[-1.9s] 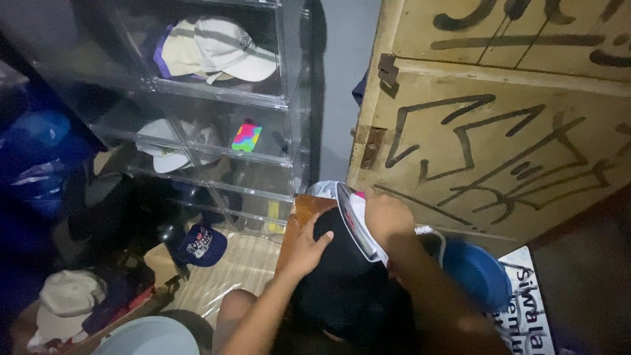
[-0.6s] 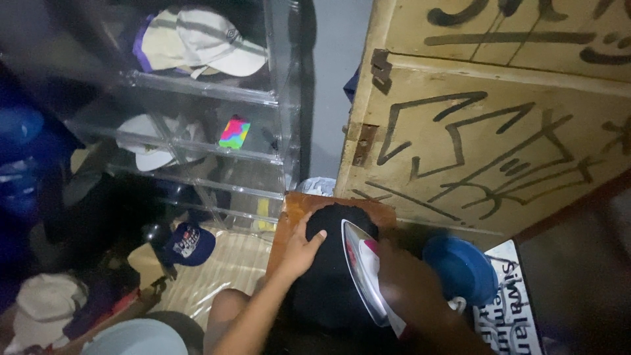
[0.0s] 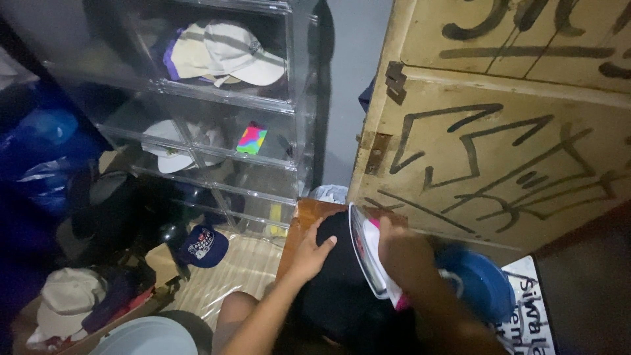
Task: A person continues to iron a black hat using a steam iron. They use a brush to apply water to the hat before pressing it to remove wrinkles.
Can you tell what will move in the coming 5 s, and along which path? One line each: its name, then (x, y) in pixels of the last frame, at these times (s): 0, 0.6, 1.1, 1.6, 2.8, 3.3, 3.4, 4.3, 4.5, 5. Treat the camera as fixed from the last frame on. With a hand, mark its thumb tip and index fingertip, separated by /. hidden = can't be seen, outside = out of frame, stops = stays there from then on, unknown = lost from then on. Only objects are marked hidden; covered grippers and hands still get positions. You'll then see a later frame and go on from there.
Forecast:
white and pink steam iron: (372, 252) (360, 223) (378, 235) (361, 226) (385, 246) (333, 209) stops
right hand: (382, 230)/(387, 236) (370, 206)/(371, 208) (393, 215)/(389, 216) (374, 209)/(379, 218) (400, 223)/(403, 231) (346, 192)/(349, 200) (343, 190)/(345, 196) (345, 187)/(346, 193) stops

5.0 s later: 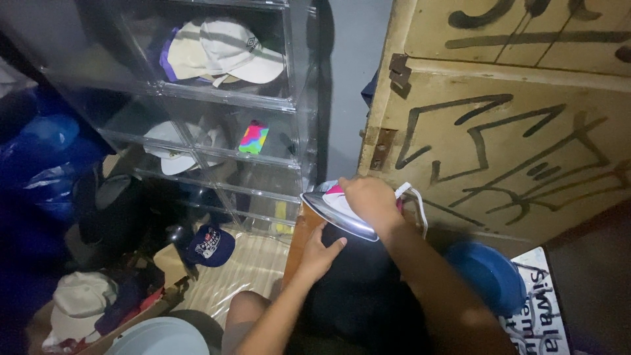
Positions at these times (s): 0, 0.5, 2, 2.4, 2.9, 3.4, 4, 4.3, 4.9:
white and pink steam iron: (342, 210) (343, 209) (342, 210) (346, 210) (344, 211) (345, 213) (370, 203) (369, 208) (396, 248)
right hand: (350, 189)/(353, 192) (352, 188)/(351, 191) (353, 189)/(351, 194) (356, 188)/(353, 190) (353, 190)/(353, 193) (353, 194)/(350, 193) (383, 181)/(387, 173) (386, 191)/(387, 190) (413, 231)/(419, 237)

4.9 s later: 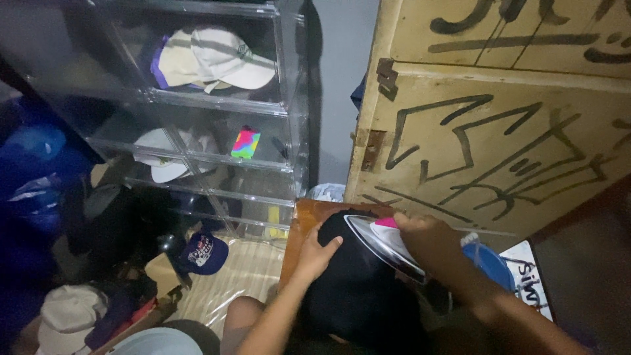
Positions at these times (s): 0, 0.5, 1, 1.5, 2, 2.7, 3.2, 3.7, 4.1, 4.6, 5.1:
white and pink steam iron: (388, 244) (348, 216) (392, 260) (378, 238) (379, 239) (385, 267) (369, 231) (377, 245) (376, 243) (374, 238) (373, 218)
black hat: (354, 276) (349, 278) (352, 274) (346, 273) (352, 273) (346, 272) (345, 270) (349, 275) (346, 272) (349, 273) (342, 254)
left hand: (340, 238)/(322, 224) (336, 236)/(320, 226) (336, 235)/(318, 223) (335, 233)/(319, 221) (337, 232)/(321, 222) (336, 234)/(321, 222) (334, 234)/(320, 221) (336, 236)/(324, 220) (334, 235)/(321, 221) (334, 233)/(322, 220) (311, 280)/(289, 280)
right hand: (405, 226)/(410, 232) (360, 196)/(363, 204) (404, 254)/(408, 263) (390, 218)/(388, 219) (388, 214)/(391, 221) (386, 251)/(394, 255) (370, 209)/(378, 209) (380, 226)/(394, 230) (378, 225)/(387, 228) (381, 216)/(386, 217) (380, 193)/(380, 194)

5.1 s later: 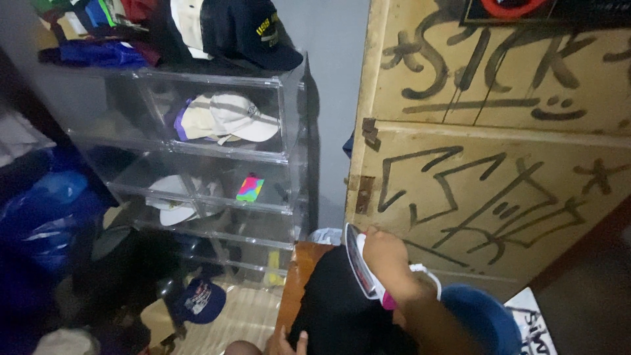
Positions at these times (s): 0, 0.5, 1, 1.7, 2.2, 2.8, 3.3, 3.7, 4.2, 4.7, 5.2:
white and pink steam iron: (367, 262) (369, 260) (412, 286) (390, 289) (398, 307) (371, 267) (372, 265) (375, 270) (392, 296) (379, 272) (379, 278)
black hat: (337, 302) (343, 304) (337, 322) (349, 307) (344, 305) (344, 307) (343, 306) (341, 306) (344, 307) (343, 303) (343, 299)
left hand: (305, 329)/(282, 329) (311, 332)/(302, 320) (301, 299)/(311, 288) (342, 295)/(336, 268) (343, 299)/(335, 267) (305, 293)/(305, 280) (315, 289)/(309, 288) (319, 282)/(312, 281) (321, 286)/(317, 284) (316, 284)/(305, 282) (337, 276)/(332, 251)
right hand: (373, 238)/(374, 239) (372, 244)/(380, 240) (417, 270)/(427, 270) (394, 272)/(402, 273) (406, 296)/(405, 283) (374, 250)/(381, 245) (372, 249)/(381, 246) (372, 250)/(382, 243) (392, 276)/(403, 290) (381, 252)/(393, 247) (382, 262)/(392, 250)

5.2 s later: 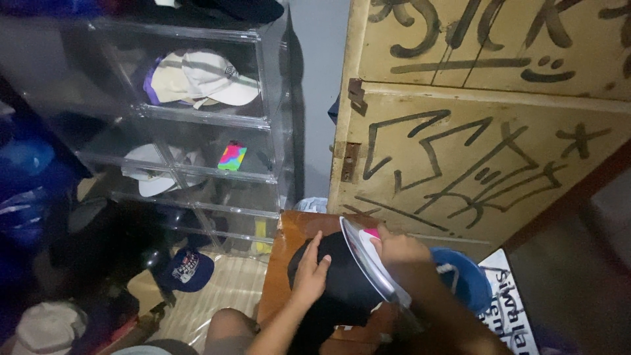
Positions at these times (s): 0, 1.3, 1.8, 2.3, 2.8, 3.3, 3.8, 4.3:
white and pink steam iron: (371, 258) (387, 277) (365, 250) (391, 281) (367, 248) (385, 276) (366, 251) (386, 276)
left hand: (327, 258)/(319, 232) (349, 287)/(343, 267) (355, 294)/(343, 269) (358, 299)/(344, 269) (358, 299)/(344, 267) (354, 305)/(346, 268) (357, 305)/(343, 267) (358, 306)/(347, 270)
right hand: (373, 242)/(383, 228) (392, 262)/(398, 264) (364, 231)/(375, 233) (394, 264)/(399, 263) (366, 227)/(377, 228) (387, 261)/(386, 253) (366, 230)/(380, 235) (388, 258)/(395, 252)

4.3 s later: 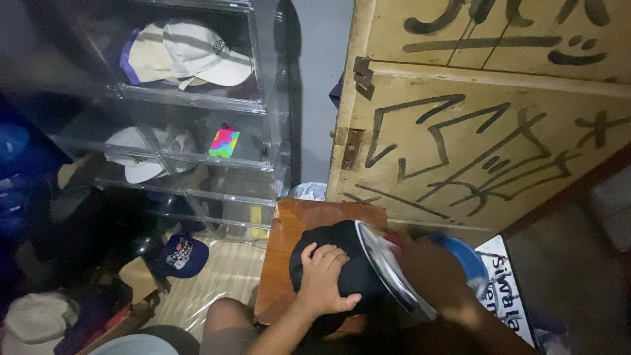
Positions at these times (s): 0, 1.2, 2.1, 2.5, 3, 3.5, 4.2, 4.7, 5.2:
white and pink steam iron: (389, 267) (369, 235) (379, 236) (381, 236) (379, 265) (377, 269) (365, 247) stops
black hat: (335, 270) (340, 270) (340, 269) (339, 272) (334, 274) (333, 273) (329, 268) (325, 268) (321, 268)
left hand: (361, 298)/(349, 261) (363, 290)/(347, 258) (363, 288)/(348, 257) (356, 288)/(346, 257) (329, 300)/(298, 246) (325, 269)/(315, 240) (355, 302)/(319, 261) (357, 301)/(359, 298) (365, 304)/(367, 292)
right hand: (393, 249)/(399, 243) (371, 215)/(382, 216) (379, 213)/(397, 225) (377, 215)/(395, 223) (382, 248)/(392, 260) (379, 254)/(383, 247) (368, 228)/(380, 231) stops

